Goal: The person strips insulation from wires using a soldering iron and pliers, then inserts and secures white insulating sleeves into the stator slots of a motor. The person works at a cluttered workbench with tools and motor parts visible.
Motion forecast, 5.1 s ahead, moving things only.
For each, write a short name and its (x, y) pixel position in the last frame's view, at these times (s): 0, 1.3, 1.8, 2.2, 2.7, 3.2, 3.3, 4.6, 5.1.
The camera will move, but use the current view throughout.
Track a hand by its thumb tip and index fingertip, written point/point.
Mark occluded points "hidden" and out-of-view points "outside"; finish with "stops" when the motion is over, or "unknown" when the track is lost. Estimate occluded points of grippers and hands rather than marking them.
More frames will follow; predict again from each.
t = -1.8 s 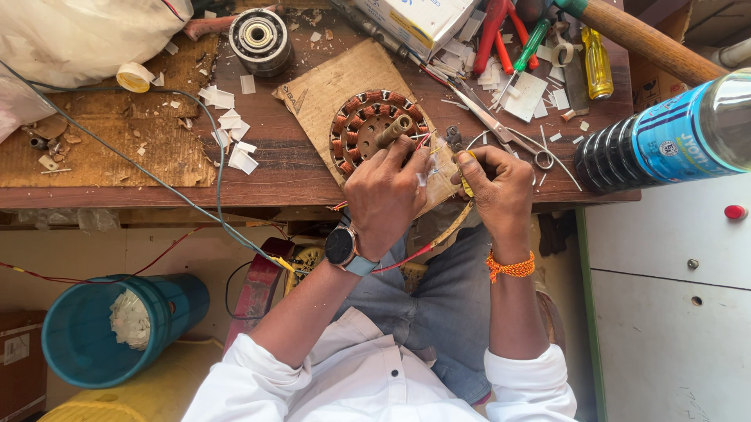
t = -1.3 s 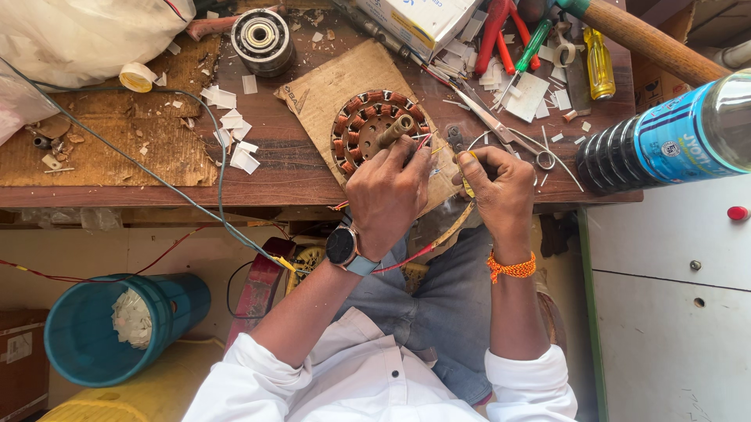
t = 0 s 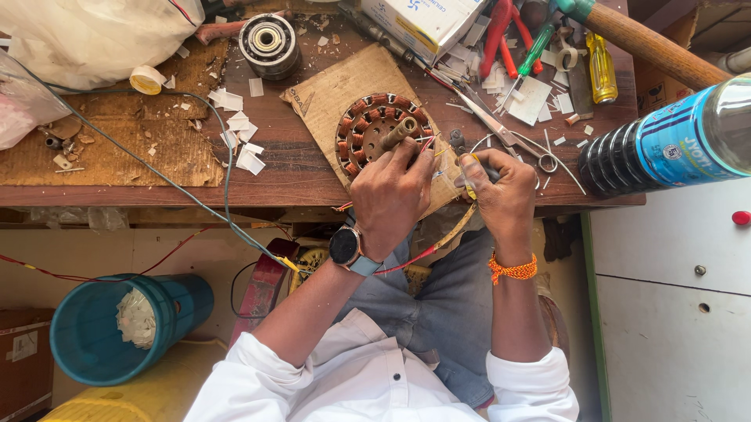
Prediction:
yellow-taped soldering tool: (469, 185) (470, 184) (481, 175) (478, 184) (471, 192) stops
left hand: (432, 167)/(430, 150) (434, 165)/(431, 150) (437, 181)/(423, 166) (436, 177)/(430, 170) stops
right hand: (461, 157)/(461, 166) (467, 155)/(465, 163) (479, 148)/(475, 154) (477, 161)/(473, 165) (466, 174)/(467, 175) stops

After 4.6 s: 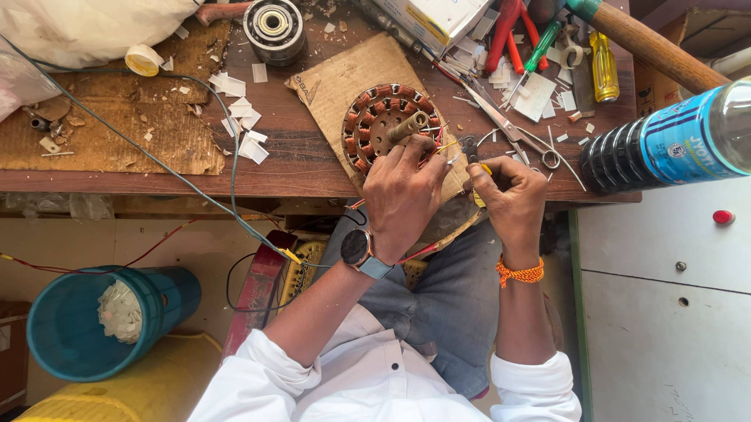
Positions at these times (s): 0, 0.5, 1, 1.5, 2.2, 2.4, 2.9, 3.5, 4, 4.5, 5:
yellow-taped soldering tool: (476, 188) (476, 187) (476, 188) (476, 188) (475, 189) (476, 189) (481, 190) (479, 172) (477, 179) stops
right hand: (472, 169)/(471, 173) (471, 168)/(471, 173) (470, 169)/(470, 173) (471, 169)/(471, 172) (470, 169)/(470, 173) (471, 169)/(471, 174) (478, 166)/(476, 168) (476, 147)/(471, 150) (469, 154)/(466, 160) stops

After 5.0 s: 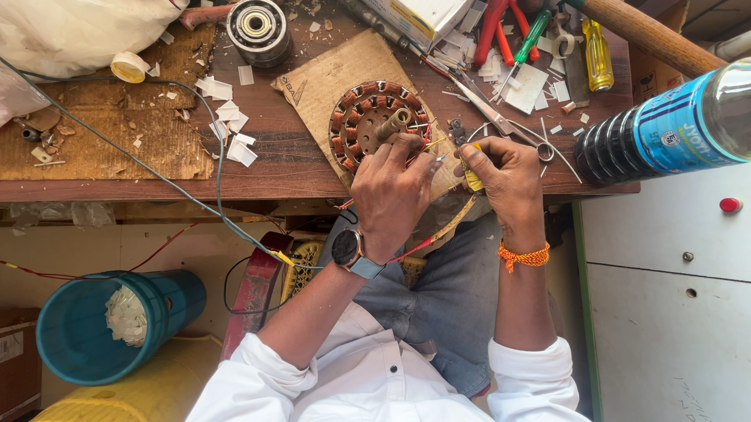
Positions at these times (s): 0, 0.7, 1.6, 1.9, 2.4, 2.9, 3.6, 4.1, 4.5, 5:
yellow-taped soldering tool: (472, 175) (470, 172) (470, 173) (477, 165) (459, 145) (453, 151) stops
bunch of coloured lead wires: (429, 143) (429, 142) (432, 143) (432, 145) (402, 188) (372, 204) (356, 223) (364, 211) (375, 205) (371, 196)
left hand: (435, 165)/(432, 152) (436, 165)/(429, 158) (434, 165)/(429, 155) (435, 163)/(427, 155) (385, 192)/(377, 167) (349, 217)/(331, 186) (334, 218)/(346, 212) (343, 209)/(344, 201) (342, 215)/(351, 227) (337, 210)/(341, 203)
right hand: (463, 148)/(458, 155) (460, 147)/(457, 153) (460, 147)/(456, 153) (471, 136)/(466, 142) (459, 121)/(465, 118) (505, 152)/(487, 154) (348, 226)/(350, 201) (351, 210)/(356, 200) (357, 228)/(363, 217) (348, 208)/(355, 203)

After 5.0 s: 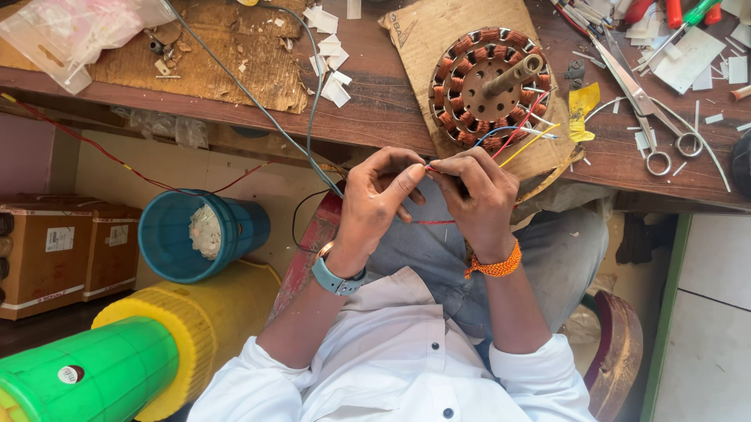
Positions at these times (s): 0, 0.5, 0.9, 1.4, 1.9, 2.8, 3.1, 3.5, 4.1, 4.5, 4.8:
bunch of coloured lead wires: (479, 154) (481, 151) (478, 147) (467, 151) (461, 162) (470, 179) (470, 179) (470, 179) (424, 159) (399, 148) (380, 176)
left hand: (418, 170)/(423, 163) (412, 181)/(424, 175) (427, 192)/(425, 177) (421, 181)/(423, 178) (388, 238)/(379, 183) (439, 156)/(419, 85) (431, 125)/(418, 61) (410, 109)/(403, 63) (415, 104)/(388, 40) (396, 91)/(393, 58) (402, 101)/(403, 92)
right hand: (429, 170)/(439, 165) (430, 185)/(441, 173) (433, 180)/(443, 170) (438, 179)/(445, 169) (433, 184)/(438, 153) (617, 198)/(606, 185) (590, 198)/(580, 188) (588, 202)/(580, 192) (603, 212)/(592, 202) (606, 198)/(597, 189) (588, 177)/(579, 162)

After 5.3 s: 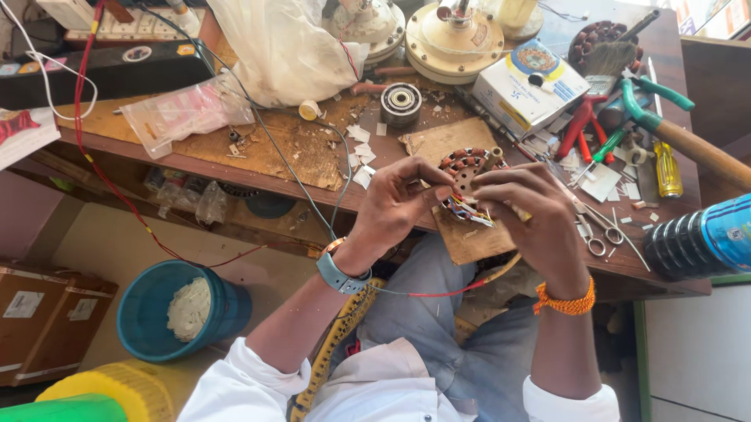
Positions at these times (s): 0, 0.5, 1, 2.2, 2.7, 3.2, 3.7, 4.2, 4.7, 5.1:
bunch of coloured lead wires: (458, 202) (473, 208) (466, 214) (432, 186) (468, 213) (487, 207) (487, 197) (496, 196) (502, 194) (505, 199)
left hand: (446, 188)/(448, 181) (450, 195)/(453, 190) (458, 196)/(462, 188) (409, 193)/(410, 185) (467, 213)/(468, 200) (459, 210)/(456, 205) (459, 205)/(459, 199) (466, 206)/(464, 196) (465, 204)/(469, 191) (464, 206)/(468, 191)
right hand: (483, 200)/(480, 187) (472, 209)/(474, 199) (478, 228)/(485, 216) (485, 214)/(492, 200) (477, 221)/(488, 205) (470, 214)/(475, 204) (473, 215)/(477, 208) (469, 215)/(474, 207) (471, 211)/(473, 201) (470, 213)/(478, 199)

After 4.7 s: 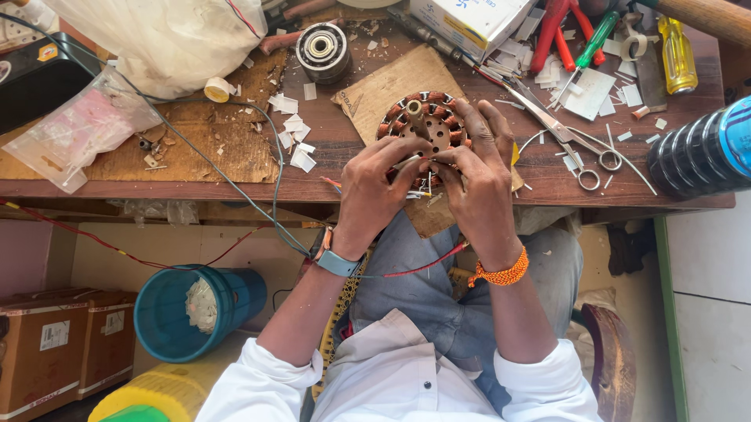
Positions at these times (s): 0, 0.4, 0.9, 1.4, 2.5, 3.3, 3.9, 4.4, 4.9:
bunch of coloured lead wires: (415, 193) (421, 196) (413, 196) (408, 197) (412, 198) (395, 179) (393, 170) (398, 183) (385, 187)
left hand: (424, 163)/(425, 146) (425, 163)/(427, 145) (424, 168)/(421, 150) (411, 176)/(409, 161) (423, 176)/(417, 168) (403, 174)/(395, 148) (402, 171)/(400, 158) (400, 177)/(398, 163) (395, 190)/(391, 172)
right hand: (436, 167)/(435, 155) (436, 169)/(440, 151) (436, 166)/(439, 156) (433, 172)/(435, 160) (433, 173)/(437, 163) (436, 191)/(431, 175) (418, 175)/(416, 159) (415, 179)/(415, 167) (412, 177)/(413, 167)

